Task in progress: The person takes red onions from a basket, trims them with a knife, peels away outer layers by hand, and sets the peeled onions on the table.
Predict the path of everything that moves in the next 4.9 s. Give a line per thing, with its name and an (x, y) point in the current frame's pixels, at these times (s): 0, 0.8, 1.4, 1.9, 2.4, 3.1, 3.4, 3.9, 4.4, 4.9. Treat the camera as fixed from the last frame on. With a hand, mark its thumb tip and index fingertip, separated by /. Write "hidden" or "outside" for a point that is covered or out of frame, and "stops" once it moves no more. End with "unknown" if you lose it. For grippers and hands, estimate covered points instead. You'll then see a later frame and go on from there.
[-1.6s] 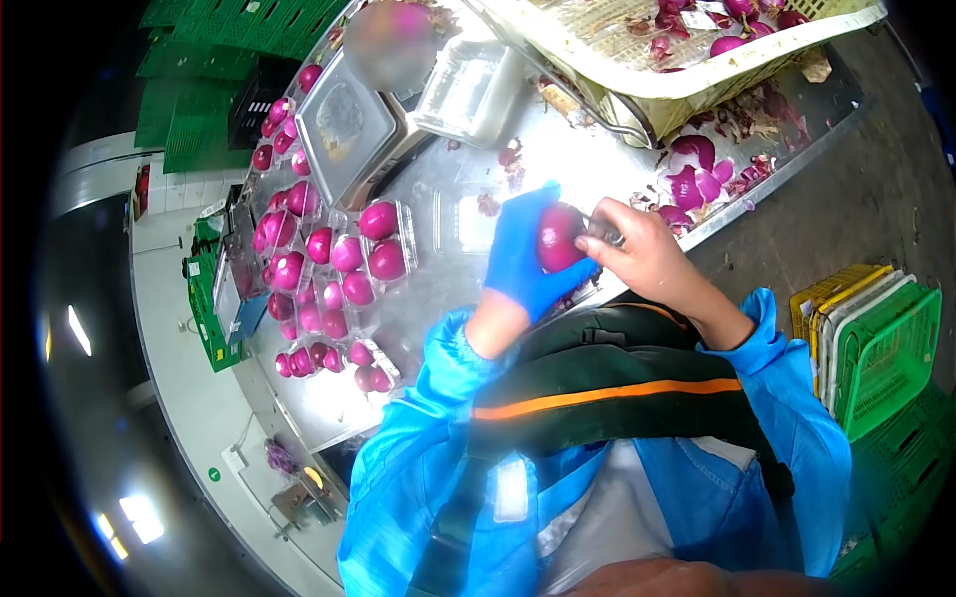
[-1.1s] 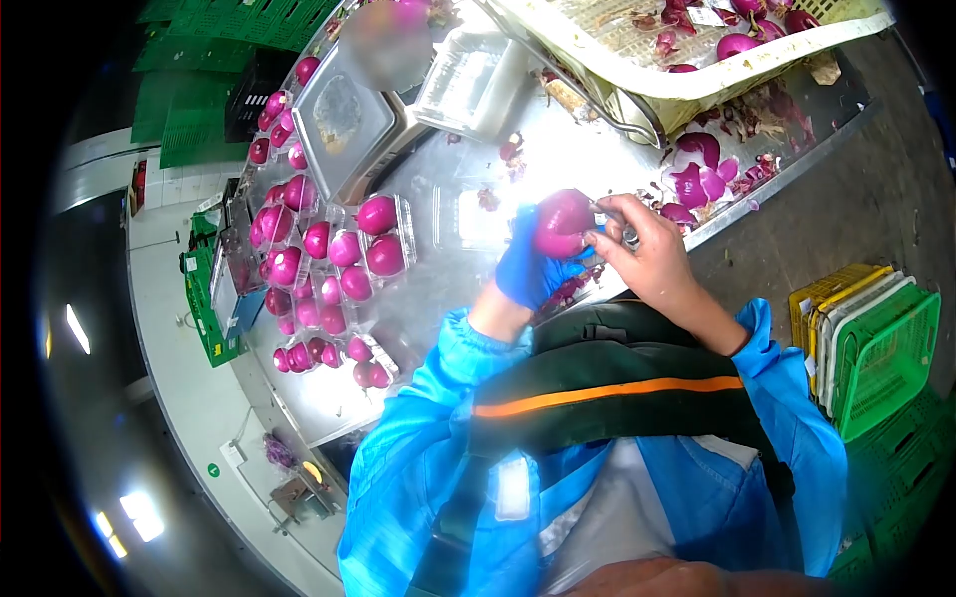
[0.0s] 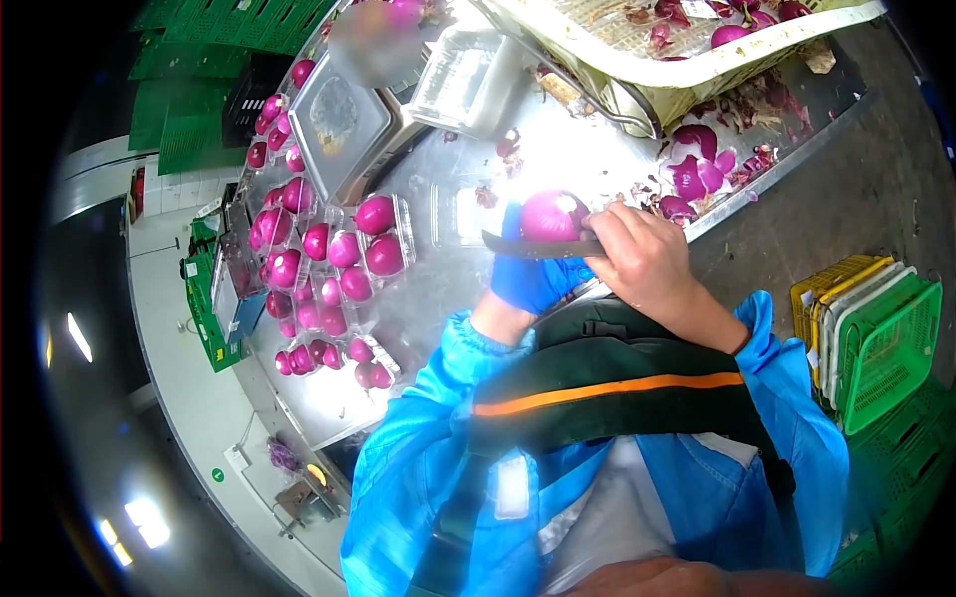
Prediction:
curved knife: (556, 248) (598, 230) (658, 205) (684, 198) (680, 196) (628, 182) (633, 150) (648, 211) (609, 217) (602, 219)
dark red onion: (554, 221) (460, 217) hidden hidden hidden (465, 216) stops
bright red onion: hidden outside outside outside (561, 130) (561, 208) (601, 195) (552, 208) (572, 230) (568, 235)
left hand: (543, 203)/(574, 200) (459, 216)/(436, 189) outside outside (569, 167)/(550, 69) (577, 246)/(549, 168) (565, 199)/(568, 162) (551, 212)/(554, 190) (587, 248)/(567, 200) (589, 268)/(553, 199)
right hand: (595, 244)/(600, 222) (600, 247)/(600, 225) (655, 216)/(652, 195) (679, 206)/(685, 198) (684, 209)/(681, 188) (654, 213)/(650, 183) (620, 203)/(613, 170) (643, 225)/(642, 203) (633, 234)/(632, 210) (591, 232)/(592, 212)

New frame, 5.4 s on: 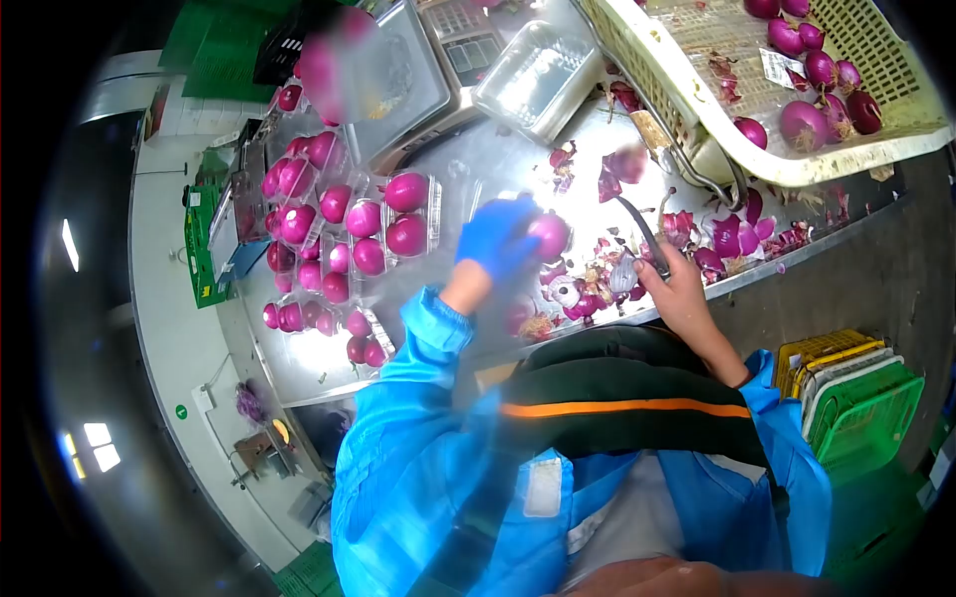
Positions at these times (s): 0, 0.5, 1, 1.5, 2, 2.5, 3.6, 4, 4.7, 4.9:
curved knife: (647, 239) (659, 228) (680, 237) (703, 247) (726, 258) (658, 241) hidden (902, 191) (862, 240) (906, 202)
small red onion: (748, 133) (748, 133) (748, 133) (751, 146) (808, 19) (631, 249) (935, 160) hidden hidden hidden
pointed red onion: (808, 34) (808, 34) (808, 34) (808, 34) (808, 34) (808, 34) (808, 34) (808, 34) (839, 22) (887, 54)
left hand: (539, 239)/(536, 201) (527, 208)/(514, 204) outside (738, 143)/(737, 141) (807, 21)/outside (624, 266)/(635, 207) (820, 152)/(814, 126) (815, 43)/(807, 32) (851, 30)/(831, 14) unknown
right hand: (637, 264)/(641, 251) (650, 249)/(655, 238) (687, 244)/(686, 231) (717, 249)/(717, 235) (728, 275)/(738, 262) (679, 266)/(688, 232) unknown

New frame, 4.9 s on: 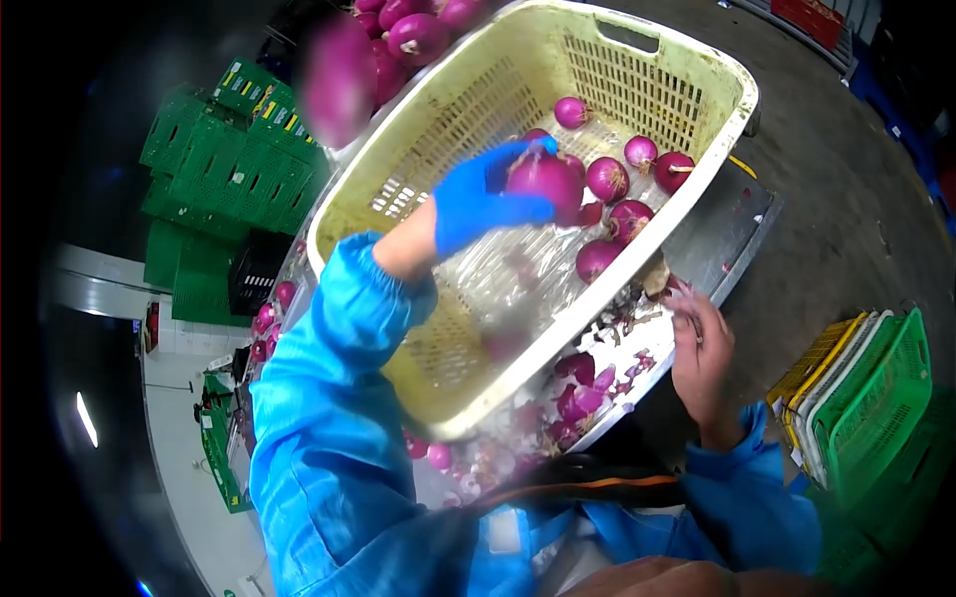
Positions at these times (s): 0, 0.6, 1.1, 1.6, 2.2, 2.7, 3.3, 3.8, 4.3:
curved knife: (680, 301) (535, 407) (485, 448) (479, 487) (500, 448) (492, 445) (453, 436) stops
dark red onion: (414, 441) (414, 441) (414, 441) (414, 441) (414, 441) (414, 441) (415, 443) (425, 457) (428, 465)
pointed red onion: (544, 187) (433, 467) (427, 502) (456, 481) (445, 497) (457, 476) (454, 462) (404, 444) (417, 443)
left hand: (548, 212)/(550, 150) (452, 490)/(432, 432) (442, 524)/(424, 474) (450, 503)/(450, 450) (445, 516)/(443, 474) (468, 493)/(444, 449) (414, 448)/(408, 424) (422, 469)/(411, 449) (397, 452)/(390, 435)
right hand: (676, 312)/(675, 303) (557, 425)/(544, 412) (512, 467)/(504, 455) (462, 501)/(469, 467) (526, 459)/(511, 446) (484, 454)/(490, 442) (450, 472)/(462, 442) (406, 456)/(404, 431) (462, 456)/(470, 443)

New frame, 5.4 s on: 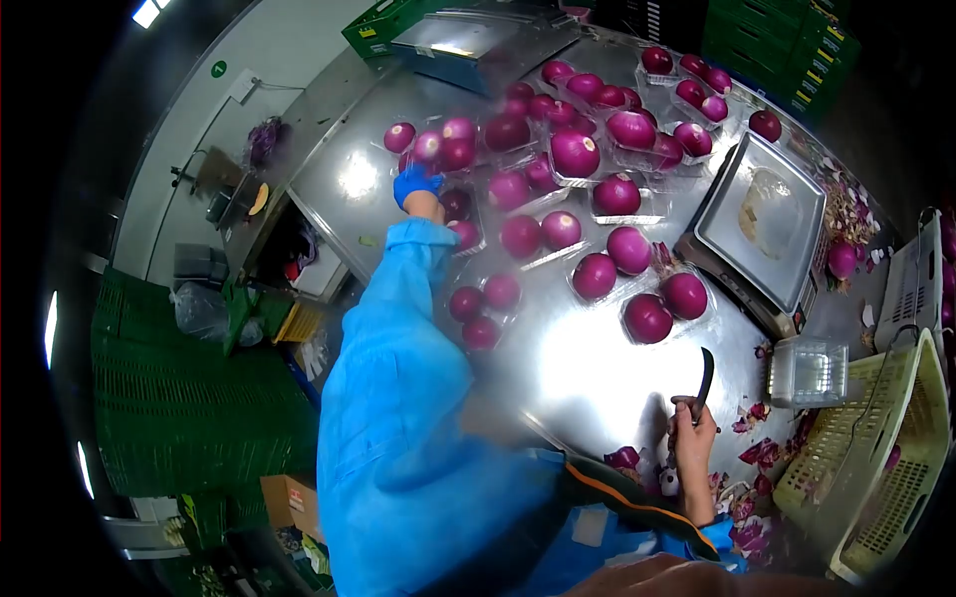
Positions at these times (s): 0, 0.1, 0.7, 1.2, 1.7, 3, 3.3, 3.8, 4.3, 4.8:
curved knife: (704, 385) (706, 383) (724, 423) (746, 496) (755, 510) (757, 550) (749, 560) (759, 567) (758, 571) (760, 544)
large red onion: (833, 523) (833, 523) (833, 523) (833, 523) (833, 523) (840, 524) (837, 522) (832, 520) (879, 534) (760, 519)
clear plastic tray: (808, 372) (808, 372) (808, 372) (805, 355) (718, 444) (693, 421) stops
left hand: (431, 169)/(427, 165) (437, 191)/(429, 183) (712, 297)/(726, 278) (797, 403)/(792, 386) (747, 504)/(757, 491) (836, 525)/(860, 527) (826, 533)/(839, 524) (823, 532)/(835, 529) unknown
right hand: (681, 403)/(676, 403) (682, 399)/(677, 399) (703, 436)/(694, 432) (732, 501)/(730, 496) (745, 515)/(743, 510) (750, 552)/(757, 551) (746, 560)/(752, 559) (759, 565)/(762, 565) (759, 566)/(766, 563) (745, 562)/(763, 558)

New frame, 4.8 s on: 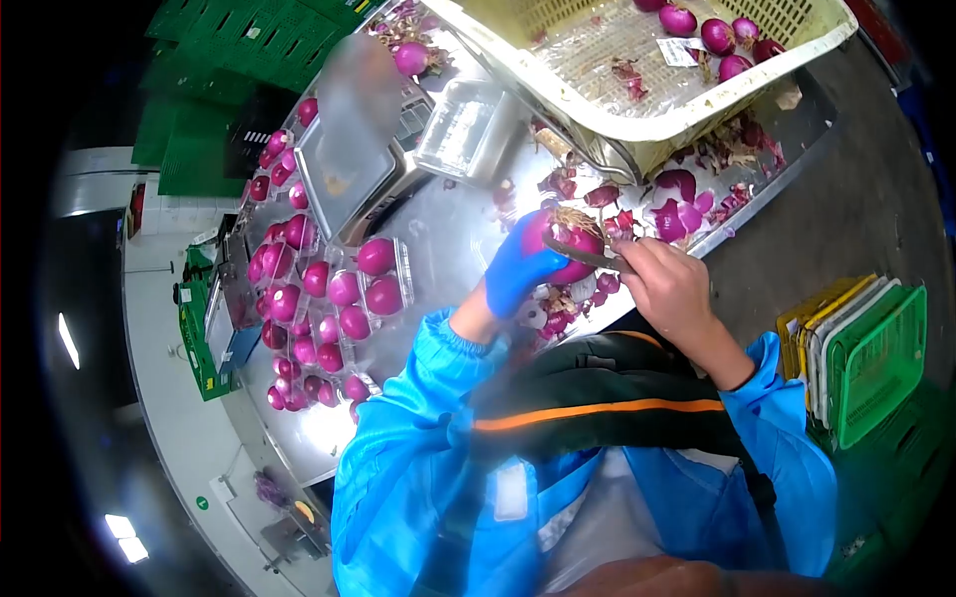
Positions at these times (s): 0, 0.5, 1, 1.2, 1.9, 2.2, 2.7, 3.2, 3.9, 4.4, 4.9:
curved knife: (592, 257) (649, 242) (620, 262) (624, 264) (688, 210) (684, 225) (621, 255) (645, 219) (616, 259) (637, 249) (657, 240)
large red onion: (565, 246) (580, 280) (599, 278) (608, 293) (601, 252) (637, 248) (598, 256) (598, 256) (512, 245) (523, 241) (534, 238)
red onion with root tuft: (733, 69) (733, 69) (733, 69) (733, 69) (733, 69) (733, 69) (733, 69) (733, 69) (733, 69) (733, 69) (745, 84)
left hand: (562, 253)/(563, 210) (580, 279)/(580, 236) (598, 272)/(608, 231) (611, 271)/(634, 254) (613, 246)/(609, 218) (627, 293)/(624, 227) (626, 284)/(592, 210) (630, 290)/(588, 209) (521, 263)/(508, 217) (640, 15)/outside (743, 82)/(769, 77)
right hand: (624, 279)/(622, 253) (660, 252)/(655, 230) (655, 265)/(650, 243) (652, 265)/(650, 249) (669, 248)/(677, 227) (679, 237)/(655, 237) (652, 278)/(655, 253) (638, 255)/(647, 215) (613, 276)/(616, 250) (647, 252)/(646, 243) (663, 259)/(661, 239)

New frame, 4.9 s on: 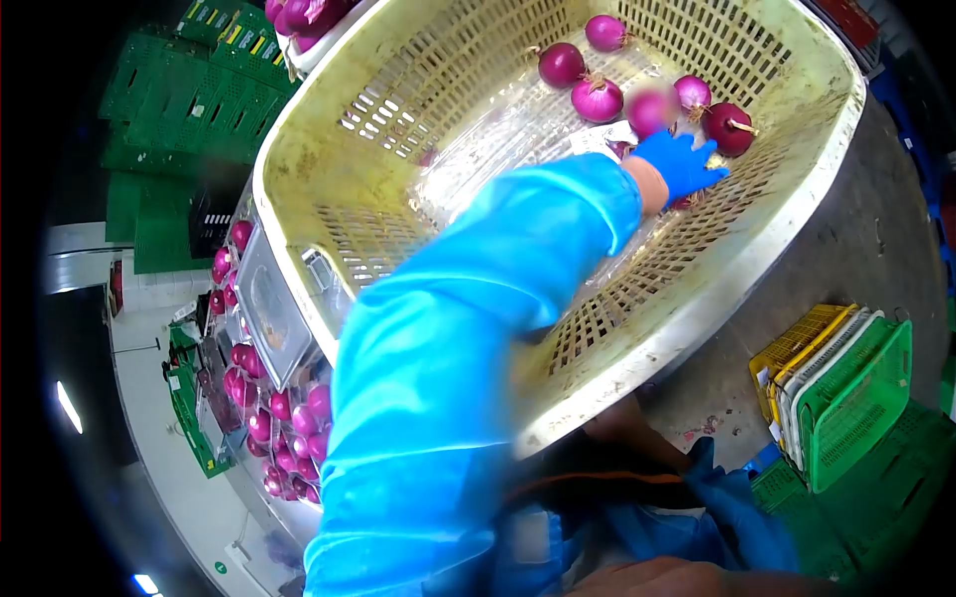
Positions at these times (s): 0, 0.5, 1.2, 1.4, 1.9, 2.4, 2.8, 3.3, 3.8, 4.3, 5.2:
curved knife: (546, 438) (567, 430) (453, 488) (472, 469) (510, 468) (519, 455) (538, 459) (499, 471) (550, 448) (565, 499) (544, 428)
red onion with root tuft: (687, 182) (600, 141) (431, 500) (441, 509) (456, 501) (470, 472) (498, 459) (485, 467) (480, 464) (495, 455) (495, 456)
left hand: (684, 181)/(722, 167) (611, 90)/(636, 95) (389, 516)/(431, 477) (412, 538)/(445, 482) (428, 532)/(459, 473) (458, 501)/(464, 431) (500, 509)/(475, 423) (503, 505)/(463, 436) (495, 503)/(459, 431) (513, 497)/(473, 427) (504, 495)/(480, 424)
right hand: (577, 412)/(575, 392) (583, 436)/(582, 428) (494, 496)/(475, 493) (512, 479)/(495, 472) (548, 471)/(530, 458) (507, 493)/(520, 448) (532, 479)/(518, 450) (538, 480)/(531, 475) (555, 459)/(558, 439) (531, 534)/(533, 528) (557, 444)/(575, 438)

